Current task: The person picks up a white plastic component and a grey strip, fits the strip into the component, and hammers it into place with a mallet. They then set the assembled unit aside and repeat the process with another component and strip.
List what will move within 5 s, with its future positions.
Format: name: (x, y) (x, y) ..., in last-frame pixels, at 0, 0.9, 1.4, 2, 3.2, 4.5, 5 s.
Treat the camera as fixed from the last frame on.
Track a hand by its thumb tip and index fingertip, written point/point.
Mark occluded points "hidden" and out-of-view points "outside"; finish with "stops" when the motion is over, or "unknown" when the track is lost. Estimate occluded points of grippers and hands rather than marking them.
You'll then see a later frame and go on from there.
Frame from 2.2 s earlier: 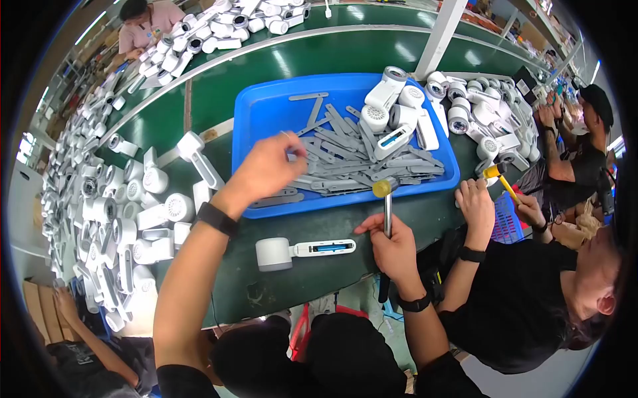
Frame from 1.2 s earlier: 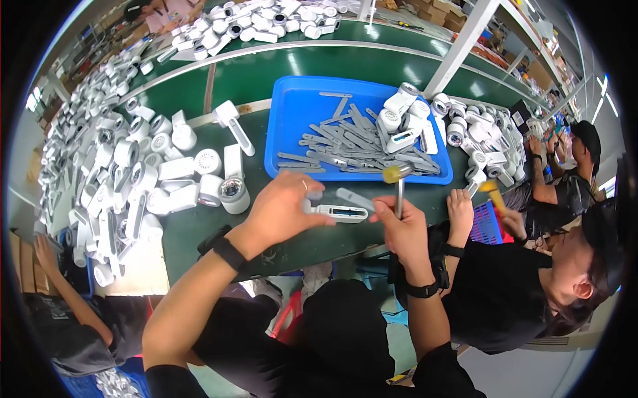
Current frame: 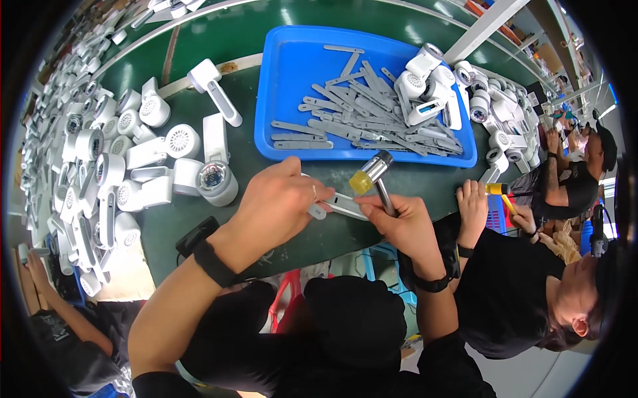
yellow-tipped mallet: (383, 194) (384, 195) (380, 193) (398, 221) (377, 218) (395, 189) (398, 196)
white handheld fan body: (321, 198) (321, 201) (334, 204) (340, 205) (320, 204) (330, 244) (330, 244)
grey plastic strip: (315, 210) (309, 223) (325, 230) (322, 228) (308, 203) (277, 161) (348, 181)
left hand: (316, 207)/(329, 193) (318, 214)/(327, 192) (332, 218)/(351, 208) (328, 213)/(349, 205) (315, 212)/(317, 188) (300, 169)/(311, 156) (347, 181)/(354, 148)
right hand: (365, 209)/(358, 201) (366, 201)/(357, 202) (378, 209)/(369, 201) (402, 241)/(406, 218) (389, 237)/(393, 216) (380, 189)/(364, 186) (364, 210)/(355, 199)

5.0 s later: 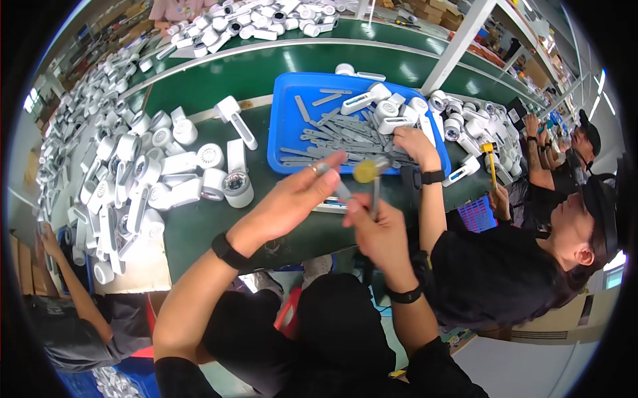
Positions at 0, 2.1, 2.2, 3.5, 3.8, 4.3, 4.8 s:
yellow-tipped mallet: (375, 195) (366, 195) (365, 196) (374, 216) (377, 213) (380, 219) (358, 207)
white handheld fan body: (321, 206) (317, 197) (318, 196) (329, 197) (321, 204) (306, 199) (313, 198)
grey plastic strip: (335, 183) (334, 208) (336, 208) (341, 205) (336, 208) (321, 205) (306, 201)
left hand: (331, 176)/(339, 161) (315, 212)/(321, 197) (317, 212)/(324, 197) (323, 211)/(333, 201) (319, 211)/(328, 203) (288, 229)/(303, 219) (294, 219)/(300, 199)
right hand: (348, 206)/(343, 201) (350, 200)/(341, 209) (350, 200)/(341, 209) (379, 230)/(381, 206) (382, 226)/(384, 209) (382, 232)/(382, 215) (364, 223)/(361, 201)

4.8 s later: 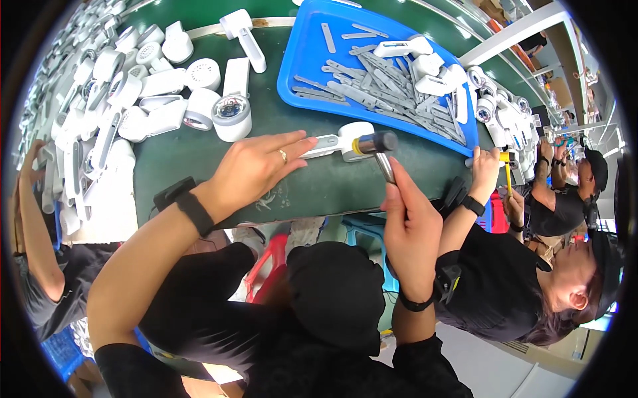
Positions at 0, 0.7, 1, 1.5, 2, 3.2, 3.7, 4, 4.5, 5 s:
yellow-tipped mallet: (386, 167) (378, 151) (372, 154) (332, 152) (354, 156) (393, 148) (390, 147) (393, 150) (391, 150) (341, 169)
white handheld fan body: (403, 48) (403, 48) (403, 48) (403, 48) (403, 48) (403, 48) (403, 48) (407, 45) (362, 42) (308, 159)
grey plastic strip: (319, 145) (318, 143) (308, 145) (300, 145) (302, 145) hidden hidden hidden hidden hidden
left hand: (300, 164)/(313, 141) (287, 164)/(304, 145) (290, 162)/(303, 132) (295, 162)/(288, 109) (293, 158)/(295, 113) (62, 96)/(55, 97) (281, 94)/(291, 59) (383, 55)/(375, 33) (327, 67)/(313, 51) (314, 207)/(311, 162)
right hand: (389, 187)/(391, 160) (385, 173)/(388, 161) (377, 177)/(380, 162) (350, 177)/(349, 162) (366, 176)/(369, 163) (396, 159)/(379, 156) (388, 158)/(380, 158) (382, 158)/(383, 166) (380, 156)/(376, 159) (332, 187)/(317, 164)

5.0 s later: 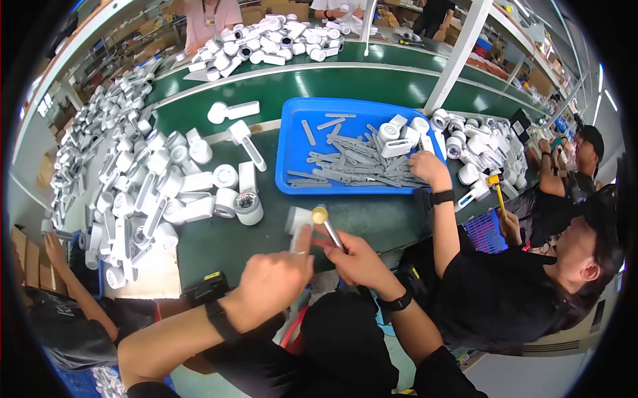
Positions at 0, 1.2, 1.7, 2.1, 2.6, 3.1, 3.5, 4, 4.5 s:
yellow-tipped mallet: (332, 234) (398, 204) (387, 202) (385, 205) (366, 213) (364, 209) (375, 210) (379, 212) (381, 226)
white handheld fan body: (300, 229) (321, 214) (321, 214) (326, 215) (318, 218) (325, 219) (326, 219) (332, 220) (337, 220)
grey plastic strip: hidden (323, 158) (340, 194) (349, 210) (336, 218) (340, 220) (342, 220) (351, 221) (351, 220)
left hand: (311, 262)/(304, 231) (314, 162)/(313, 155) (321, 185)/(319, 195) (327, 223)/(321, 208) (325, 224)/(324, 207) (322, 228)/(322, 215) (323, 227)/(326, 212) (333, 227)/(343, 218) (334, 228)/(345, 219)
right hand: (326, 248)/(314, 233) (385, 207)/(379, 207) (366, 206)/(362, 195) (367, 209)/(362, 205) (354, 220)/(347, 216) (355, 218)/(353, 215) (359, 215)/(352, 220) (371, 218)/(365, 212) (389, 239)/(391, 221)

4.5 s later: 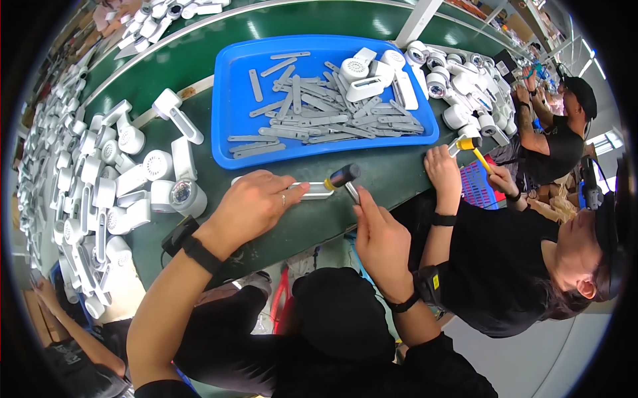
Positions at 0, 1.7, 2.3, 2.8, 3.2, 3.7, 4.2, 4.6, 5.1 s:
yellow-tipped mallet: (353, 192) (333, 185) (320, 190) (315, 191) (348, 218) (353, 173) (361, 163) (359, 159) (368, 178)
white handheld fan body: (296, 189) (284, 190) (278, 192) (273, 194) (303, 210) (283, 198) stops
grey plastic strip: (314, 188) (276, 192) (266, 197) (266, 195) hidden hidden hidden hidden hidden
grey plastic strip: (255, 85) (255, 85) (255, 85) (255, 85) (255, 85) (255, 85) (252, 87) (243, 81) (318, 177)
left hand: (293, 201)/(306, 188) (258, 215)/(267, 197) (259, 214)/(255, 176) (263, 213)/(252, 178) (322, 237)/(311, 250) (217, 159)/(214, 152) (252, 87)/(240, 87) (244, 83)/(238, 88) (311, 182)/(313, 181)
right hand: (364, 208)/(366, 185) (341, 207)/(340, 188) (334, 210)/(328, 190) (320, 214)/(321, 196) (326, 234)/(325, 234) (338, 189)/(337, 170) (351, 173)/(344, 178) (348, 170)/(342, 175) (337, 190)/(326, 179)

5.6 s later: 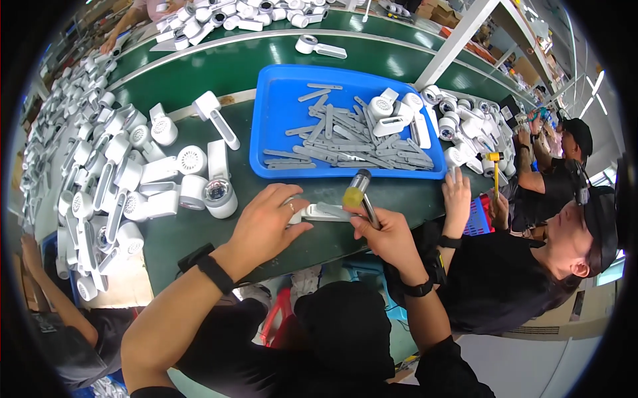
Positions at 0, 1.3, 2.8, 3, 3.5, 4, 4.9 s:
yellow-tipped mallet: (369, 209) (372, 197) (371, 224) (374, 224) (386, 226) (353, 214) (355, 191)
white handheld fan body: (309, 212) (321, 203) (337, 208) (330, 209) (318, 213) (313, 199) (304, 202)
grey plastic strip: (334, 211) (337, 210) (344, 210) (340, 211) (300, 227) (294, 204) (284, 203)
left hand: (306, 227)/(305, 203) (310, 220)/(312, 205) (325, 224)/(339, 209) (323, 221)/(336, 205) (293, 226)/(304, 209) (285, 217)/(284, 197) (278, 214)/(275, 198)
right hand: (355, 220)/(348, 208) (354, 206)/(347, 211) (388, 245)/(393, 223) (383, 244)/(385, 224) (390, 245)/(391, 227) (363, 233)/(362, 211) (361, 212)/(357, 194)

